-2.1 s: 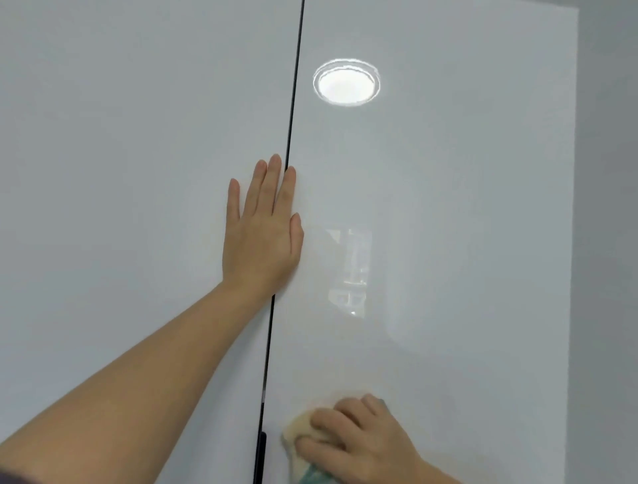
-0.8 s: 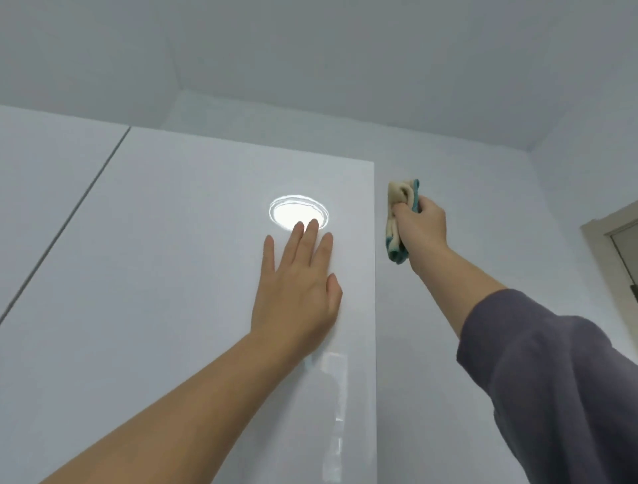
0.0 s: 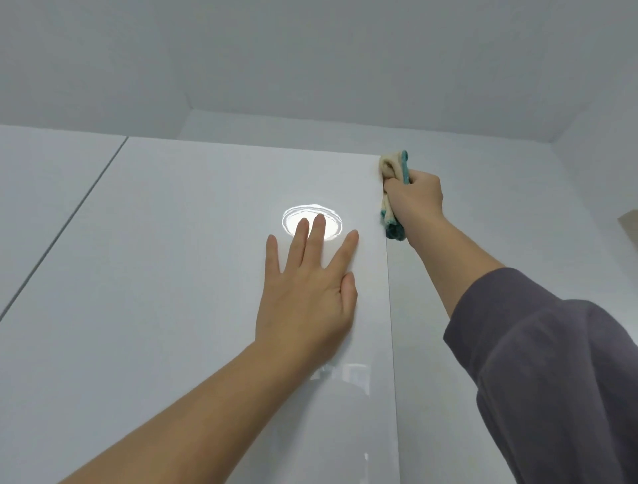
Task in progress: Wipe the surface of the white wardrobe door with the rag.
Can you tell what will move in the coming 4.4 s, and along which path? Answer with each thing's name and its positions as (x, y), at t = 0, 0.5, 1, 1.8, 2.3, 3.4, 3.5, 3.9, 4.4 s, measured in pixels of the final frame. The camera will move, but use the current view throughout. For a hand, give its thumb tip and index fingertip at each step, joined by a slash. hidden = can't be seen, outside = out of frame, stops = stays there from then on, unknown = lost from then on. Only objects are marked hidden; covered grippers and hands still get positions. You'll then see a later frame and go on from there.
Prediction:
cream rag with teal trim: (393, 190) (399, 263) (409, 433) hidden hidden hidden hidden hidden hidden
left hand: (344, 269)/(351, 222) (339, 272)/(344, 235) (324, 430)/(334, 363) unknown
right hand: (394, 185)/(398, 191) (402, 262)/(404, 273) (409, 413)/(405, 451) unknown

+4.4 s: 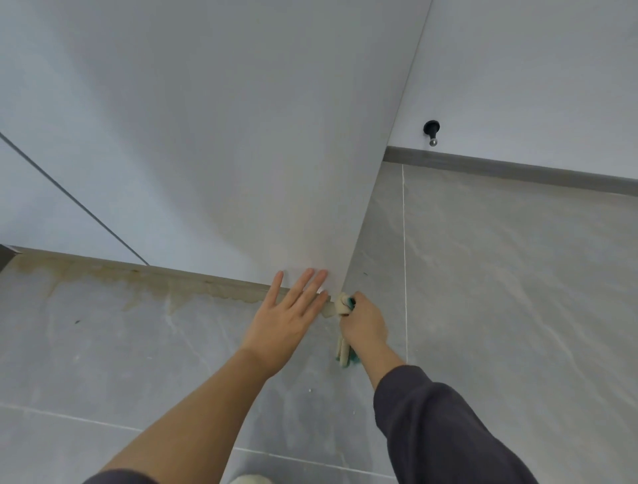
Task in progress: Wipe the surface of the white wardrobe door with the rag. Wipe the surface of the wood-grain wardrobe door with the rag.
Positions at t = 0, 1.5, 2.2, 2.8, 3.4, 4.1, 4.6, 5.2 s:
cream rag with teal trim: (345, 319) (291, 194) hidden hidden hidden hidden hidden hidden
left hand: (284, 316)/(324, 284) (264, 179)/(256, 187) unknown
right hand: (349, 316)/(347, 307) (302, 186)/(312, 190) unknown

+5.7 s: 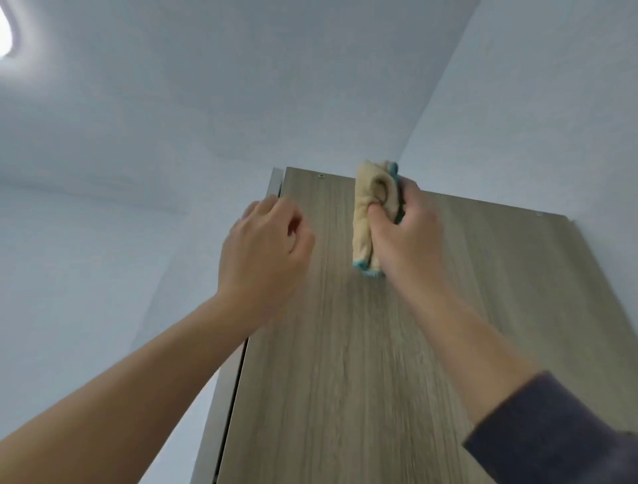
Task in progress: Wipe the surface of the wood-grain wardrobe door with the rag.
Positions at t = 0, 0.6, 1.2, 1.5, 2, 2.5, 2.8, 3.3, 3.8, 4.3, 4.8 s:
cream rag with teal trim: (373, 212) (312, 181) (509, 201) (526, 200) (559, 224) (319, 190) (284, 203) (353, 204) (413, 212) (546, 235) (551, 243)
left hand: (299, 220)/(298, 235) (266, 205)/(268, 215) (268, 202)/(264, 203) (263, 205)/(266, 216) (260, 209)/(266, 222) (259, 213)/(263, 219) (254, 216)/(262, 219) (258, 236)/(265, 240) (257, 233)/(264, 243) (260, 233)/(265, 243) (262, 233)/(264, 248)
right hand: (373, 197)/(375, 185) (330, 180)/(317, 160) (517, 200)/(507, 189) (546, 209)/(545, 201) (572, 242)/(586, 236) (331, 190)/(332, 183) (293, 206)/(289, 179) (360, 214)/(356, 187) (426, 222)/(418, 195) (566, 249)/(558, 226) (568, 262)/(569, 240)

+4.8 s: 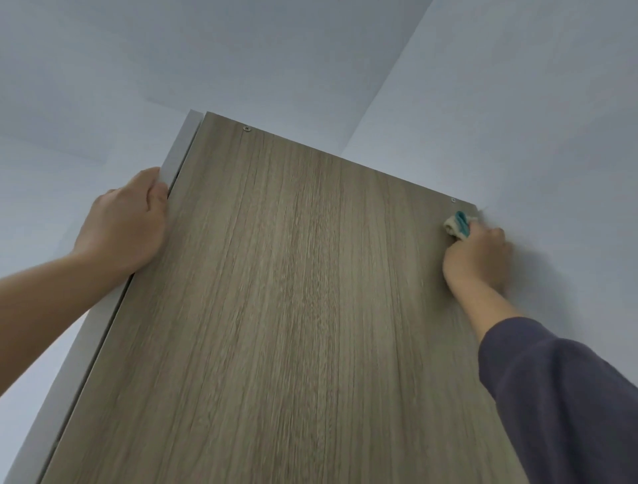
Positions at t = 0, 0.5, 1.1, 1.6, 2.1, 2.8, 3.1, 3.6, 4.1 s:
cream rag with teal trim: (458, 227) (240, 206) (186, 243) (252, 219) (336, 198) (366, 297) (402, 239) (456, 282) (458, 317)
left hand: (159, 177)/(165, 197) (160, 181)/(174, 173) (157, 187)/(173, 176) (149, 188)/(164, 173) (146, 184)/(161, 194) (144, 185)/(158, 203) (149, 183)/(160, 194) (143, 187)/(151, 207) (148, 187)/(158, 205)
right hand: (467, 244)/(472, 225) (263, 219)/(243, 189) (213, 229)/(188, 216) (274, 218)/(250, 201) (356, 209)/(335, 183) (387, 298)/(357, 276) (422, 262)/(401, 229) (475, 311)/(456, 273) (479, 350)/(461, 304)

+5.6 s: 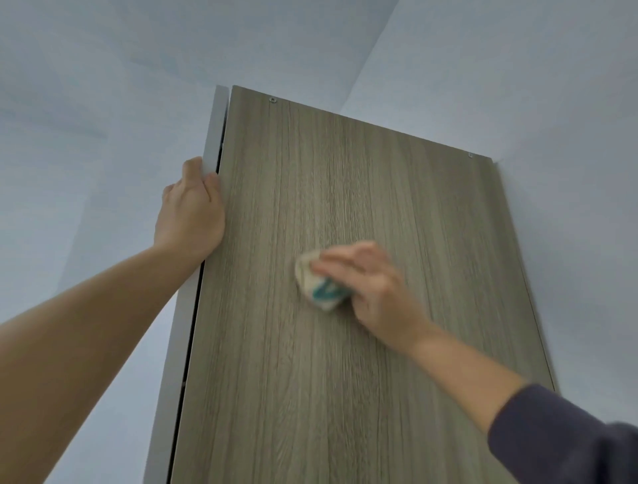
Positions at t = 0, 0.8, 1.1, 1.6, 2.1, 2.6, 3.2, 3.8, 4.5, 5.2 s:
cream rag with teal trim: (322, 279) (249, 302) (219, 325) (236, 374) (229, 455) (304, 404) (390, 311) (425, 393) (466, 369) (520, 425)
left hand: (206, 172)/(210, 175) (208, 169)/(206, 150) (219, 171)/(206, 151) (165, 308)/(165, 272) (174, 335)/(177, 295) (179, 354)/(172, 315) (176, 357)/(164, 319) (176, 361)/(161, 323) (177, 362)/(166, 324) (179, 361)/(166, 325)
right hand: (344, 267)/(321, 257) (267, 291)/(243, 280) (239, 309)/(219, 292) (249, 364)/(230, 344) (245, 436)/(223, 422) (326, 394)/(306, 373) (416, 327)/(393, 293) (451, 411)/(426, 374) (464, 381)/(463, 361) (528, 441)/(519, 416)

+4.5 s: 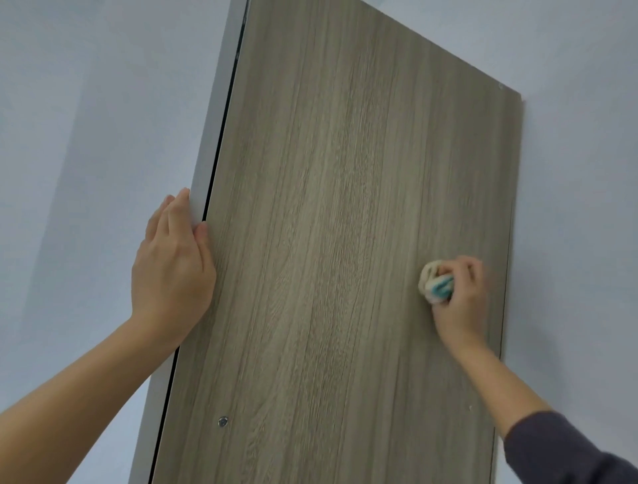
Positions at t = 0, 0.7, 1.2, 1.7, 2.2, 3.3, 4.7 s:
cream rag with teal trim: (437, 282) (467, 331) (471, 343) (407, 335) (347, 311) (199, 388) (384, 403)
left hand: (195, 225)/(184, 194) (197, 225)/(185, 195) (197, 222)/(188, 193) (197, 223)/(192, 194) (196, 224)/(193, 190) (160, 400)/(154, 347) (145, 447)/(133, 401)
right hand: (433, 292)/(436, 275) (470, 343)/(469, 324) (474, 358)/(473, 337) (400, 331)/(406, 321) (345, 313)/(347, 296) (222, 388)/(211, 368) (386, 414)/(393, 390)

